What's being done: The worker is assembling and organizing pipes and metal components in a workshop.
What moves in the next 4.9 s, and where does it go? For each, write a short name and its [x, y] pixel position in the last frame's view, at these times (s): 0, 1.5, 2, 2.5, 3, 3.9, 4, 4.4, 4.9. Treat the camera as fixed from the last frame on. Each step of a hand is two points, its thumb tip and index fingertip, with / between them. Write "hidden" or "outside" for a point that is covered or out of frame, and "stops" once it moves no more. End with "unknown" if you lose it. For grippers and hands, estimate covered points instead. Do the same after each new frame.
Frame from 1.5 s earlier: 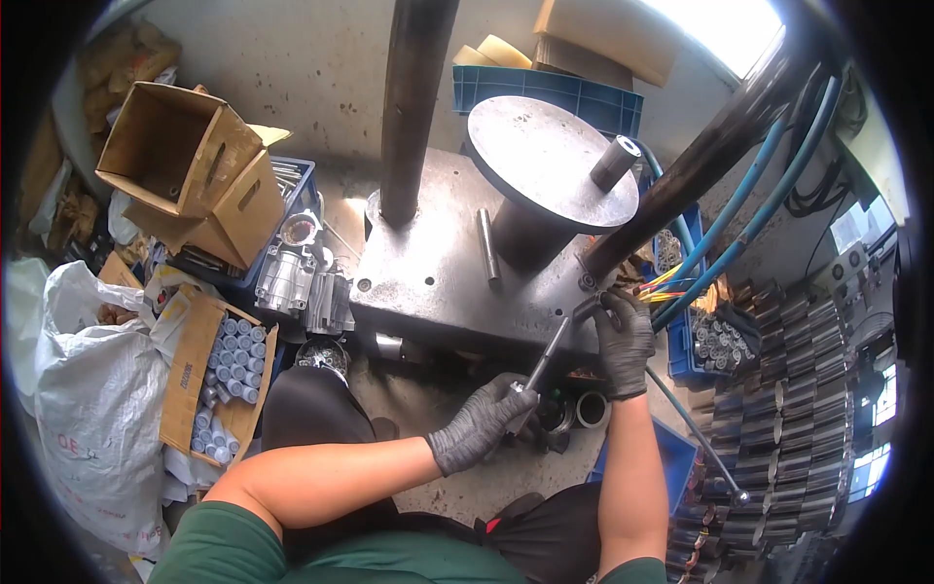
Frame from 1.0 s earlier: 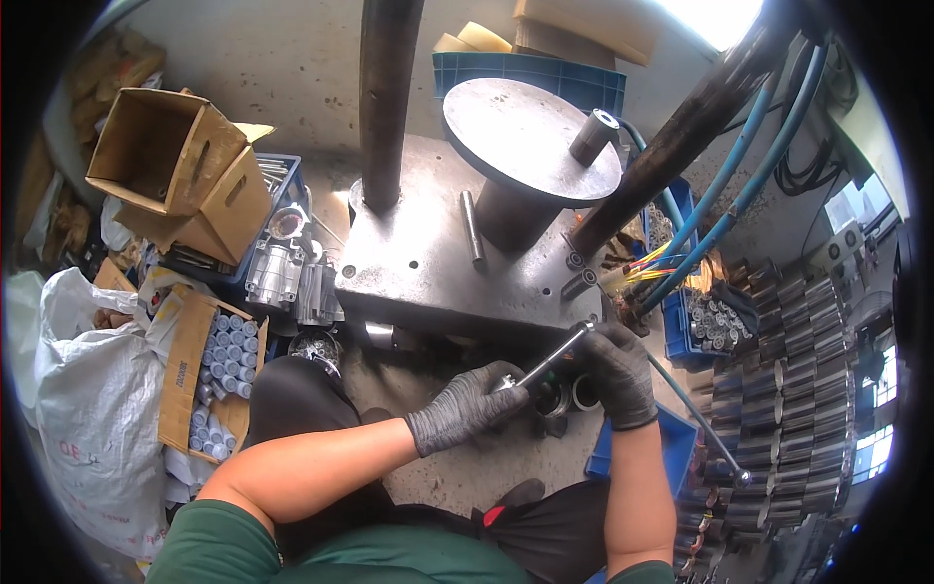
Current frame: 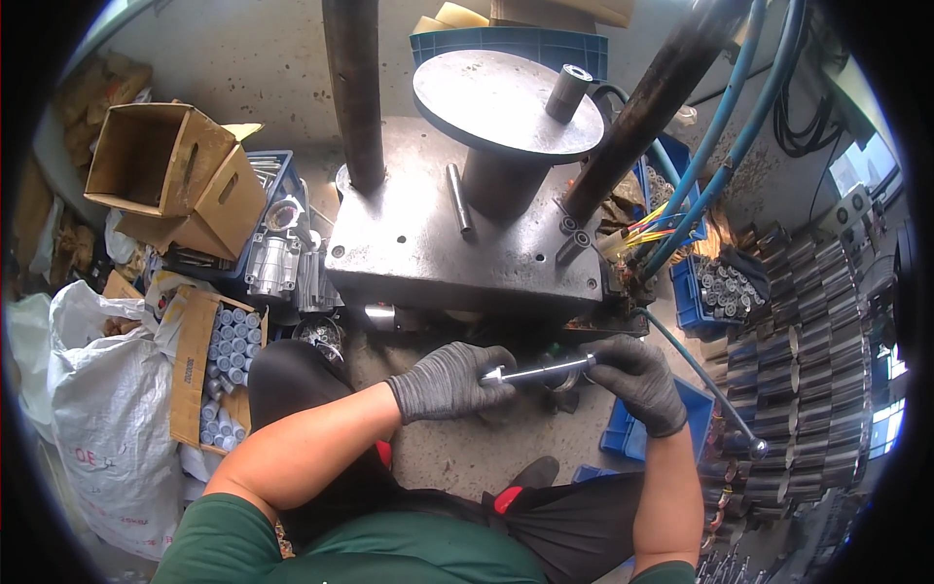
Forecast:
steel rotor shaft: [496, 377] [510, 351] [515, 342] [515, 357] [524, 353] [494, 316] [493, 317] [497, 326] [521, 337]
long steel sleeve tube: [458, 199] [458, 199] [467, 211] [476, 249] [487, 248] [389, 205] [389, 201] [377, 214] [380, 221]
small ball bearing: [591, 361] [492, 289] [498, 286] [497, 293] [506, 291] [440, 257] [440, 255] [430, 266] [452, 284]
small ball bearing: hidden hidden hidden hidden [594, 236] [538, 363] [534, 356] stops
left hand: [510, 393]/[508, 364] [518, 329]/[519, 328] [526, 328]/[522, 326] [522, 335]/[519, 330] [531, 341]/[526, 330] [497, 319]/[486, 284] [498, 322]/[485, 281] [503, 336]/[482, 287] [524, 364]/[505, 294]
right hand: [592, 373]/[588, 351] [529, 265]/[516, 255] [497, 249]/[484, 244] [523, 281]/[506, 270] [589, 248]/[597, 239] [535, 370]/[536, 346] [539, 364]/[536, 344] [542, 365]/[542, 352] [537, 359]/[541, 331]

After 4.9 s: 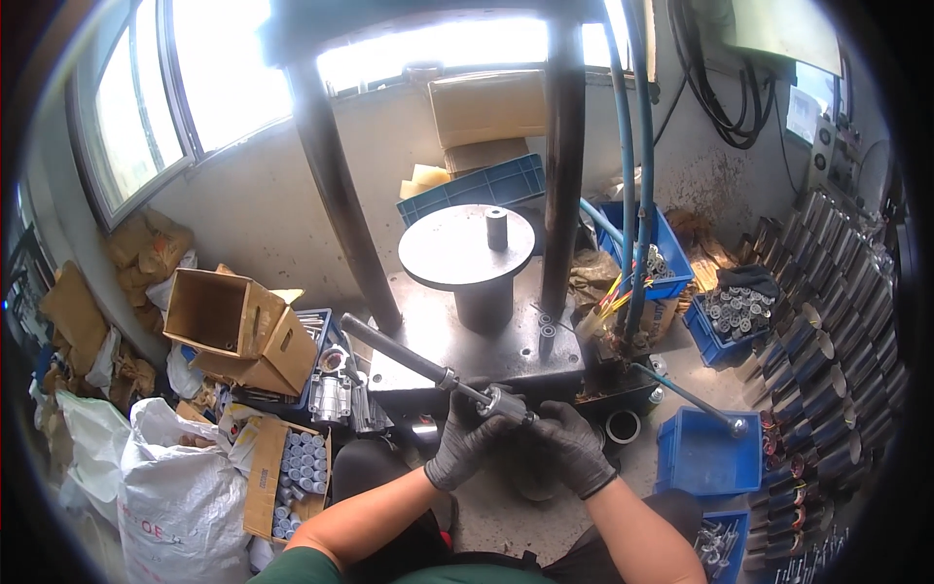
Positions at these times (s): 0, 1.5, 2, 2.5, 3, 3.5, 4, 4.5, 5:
steel rotor shaft: [504, 406] [491, 178] [500, 178] stops
long steel sleeve tube: [393, 347] [478, 86] [493, 87] [494, 78] [493, 78] [493, 78] [494, 83] [492, 91] [491, 96]
press lever with ball knob: [689, 397] [689, 397] [662, 397] [663, 411] [665, 401] stops
small ball bearing: [447, 380] [485, 131] [497, 129] stops
left hand: [508, 423]/[487, 380] [506, 174]/[495, 169] [513, 173]/[496, 162] stops
right hand: [532, 424]/[538, 405] [561, 471]/[561, 453] [663, 488]/[675, 426] [671, 490]/[682, 483] [681, 472]/[682, 462] [684, 480]/[682, 472] [686, 472]/[683, 467] [689, 476]/[683, 466] [686, 469]/[681, 459]

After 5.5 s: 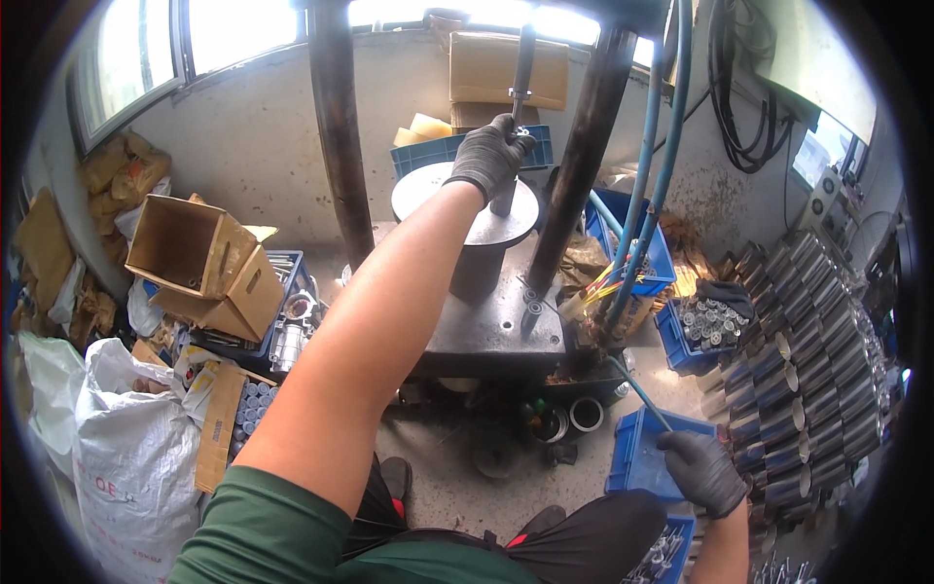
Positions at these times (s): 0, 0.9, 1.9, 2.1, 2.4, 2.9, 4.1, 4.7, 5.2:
steel rotor shaft: [515, 139] [513, 139] [511, 141] [509, 137] [506, 159] [472, 344] [624, 537] hidden hidden
long steel sleeve tube: [524, 57] [520, 54] [519, 60] [508, 51] [413, 62] [427, 284] [437, 284] stops
press lever with ball knob: [642, 396] [644, 394] [666, 328] [664, 327] [665, 330] [654, 387] [668, 392] stops
small ball bearing: [520, 92] [516, 94] [515, 98] [509, 92] [462, 107] [440, 306] [653, 491] hidden hidden
small ball bearing: hidden hidden hidden hidden [528, 191] [482, 361] [597, 575] hidden hidden
left hand: [531, 140]/[515, 129] [528, 142]/[515, 131] [526, 158]/[511, 130] [524, 146]/[508, 119] [518, 164]/[501, 132] [457, 312]/[466, 328] [487, 446]/[486, 436] [435, 432]/[439, 419] [430, 445]/[438, 431]
right hand: [668, 456]/[663, 442] [676, 446]/[670, 432] [688, 219]/[707, 234] [693, 241]/[703, 254] [707, 257]/[707, 262] [708, 390]/[708, 384] [632, 536]/[620, 518] outside outside

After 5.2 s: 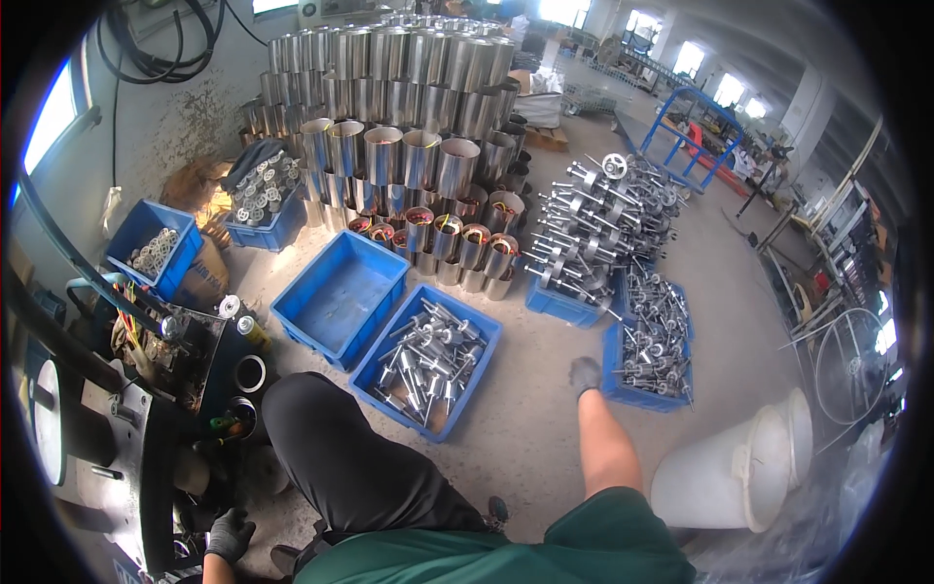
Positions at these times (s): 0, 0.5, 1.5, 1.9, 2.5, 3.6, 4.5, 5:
steel rotor shaft: hidden hidden hidden [295, 346] [171, 485] [188, 491] [197, 499] [199, 504]
small ball bearing: hidden hidden hidden [115, 411] [115, 411] [131, 434] [157, 447] [160, 458]
left hand: [252, 528]/[244, 515] [257, 536]/[247, 525] [261, 519]/[252, 509] [252, 491]/[241, 474] [165, 480]/[168, 468] [182, 482]/[189, 474] [200, 498]/[192, 483] [202, 504]/[195, 490]
right hand: [572, 363]/[575, 363] [464, 390]/[465, 385] [429, 345]/[430, 340] [299, 344]/[304, 335] [137, 410]/[121, 391] [140, 424]/[144, 429] [173, 447]/[165, 436] [181, 458]/[169, 447]

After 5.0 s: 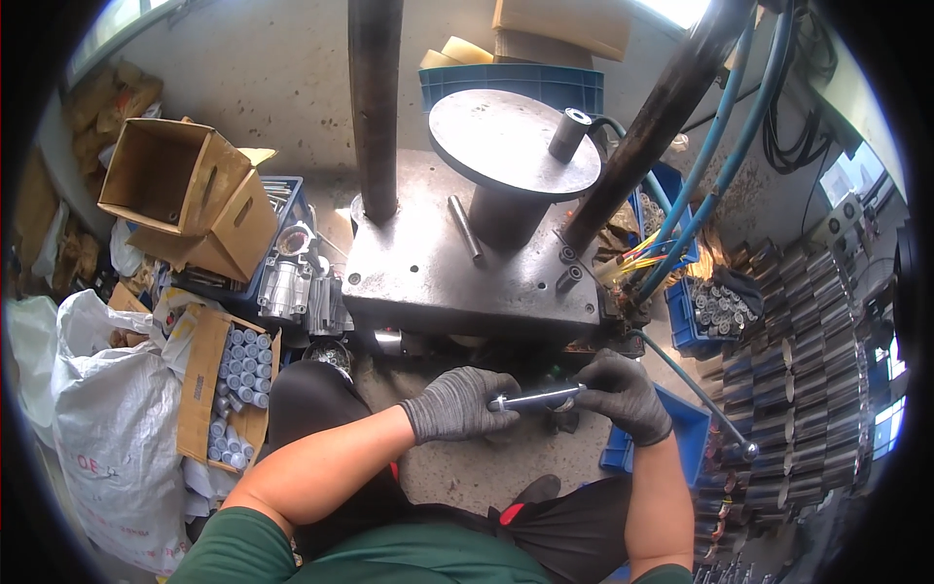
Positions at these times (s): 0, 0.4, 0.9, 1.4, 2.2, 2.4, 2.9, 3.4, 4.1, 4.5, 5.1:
steel rotor shaft: [501, 403] [512, 407] [519, 403] [511, 370] [510, 354] [522, 368] [519, 382] [526, 381] [521, 360] [497, 336] [501, 353]
long steel sleeve tube: [464, 228] [464, 228] [464, 228] [464, 228] [465, 226] [469, 228] [475, 269] [491, 277] [461, 256] [397, 244] [401, 231]
small ball bearing: [582, 388] [597, 396] [596, 383] [557, 317] [472, 285] [493, 308] [493, 321] [501, 318] [485, 300] [441, 286] [453, 292]
small ball bearing: hidden hidden hidden hidden hidden hidden hidden [590, 267] [603, 275] [546, 371] [513, 377]
left hand: [514, 419]/[512, 392] [520, 424]/[524, 400] [530, 419]/[537, 395] [529, 382]/[530, 359] [512, 325]/[510, 325] [525, 346]/[521, 348] [527, 357]/[519, 356] [532, 363]/[529, 351] [529, 347]/[519, 333] [500, 326]/[489, 307] [500, 357]/[485, 294]
right hand: [576, 404]/[579, 379] [586, 417]/[601, 394] [613, 398]/[601, 359] [591, 313]/[561, 286] [486, 247]/[485, 240] [486, 250]/[478, 244] [491, 294]/[484, 286] [586, 278]/[587, 266] [598, 292]/[606, 279] [549, 379]/[548, 355] [528, 366]/[508, 367]

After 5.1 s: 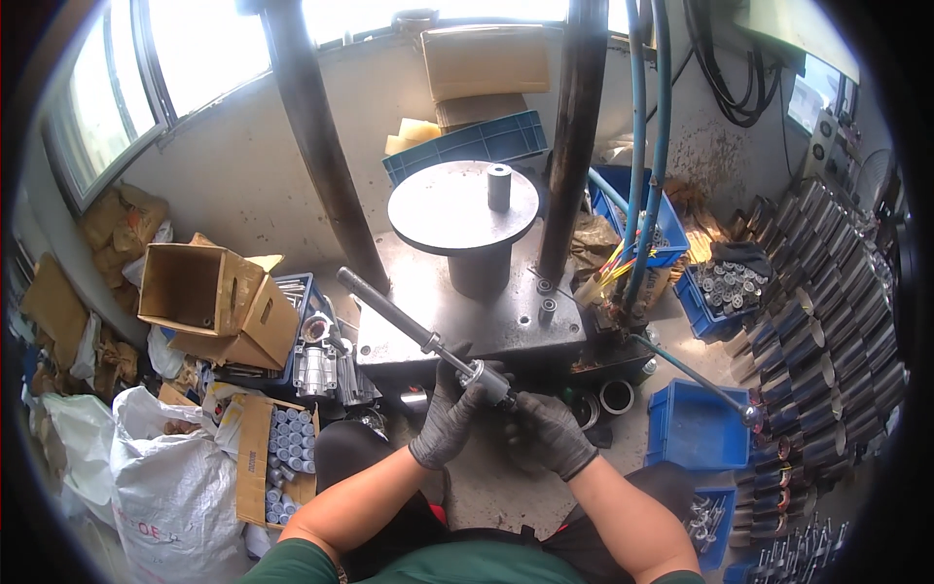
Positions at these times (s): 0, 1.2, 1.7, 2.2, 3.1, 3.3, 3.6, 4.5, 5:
steel rotor shaft: [486, 384] [480, 132] [494, 133] [500, 131] stops
long steel sleeve tube: [384, 305] [464, 39] [488, 34] [500, 36] [501, 26] [500, 28] [501, 28] [500, 37] [499, 44]
press lever with ball knob: [695, 377] [695, 377] [656, 351] [665, 379] [669, 379] [668, 374] [671, 376] [674, 383] [671, 373]
small ball bearing: [432, 343] [473, 84] [490, 83] [501, 82] stops
left hand: [481, 387]/[466, 340] [496, 135]/[487, 117] [512, 132]/[493, 120] [518, 126]/[498, 118] stops
right hand: [522, 392]/[507, 397] [504, 447]/[496, 434] [662, 406]/[666, 395] [672, 465]/[684, 448] [686, 458]/[688, 451] [693, 452]/[690, 442] [693, 451]/[692, 444] [692, 456]/[690, 448] [699, 441]/[695, 429]

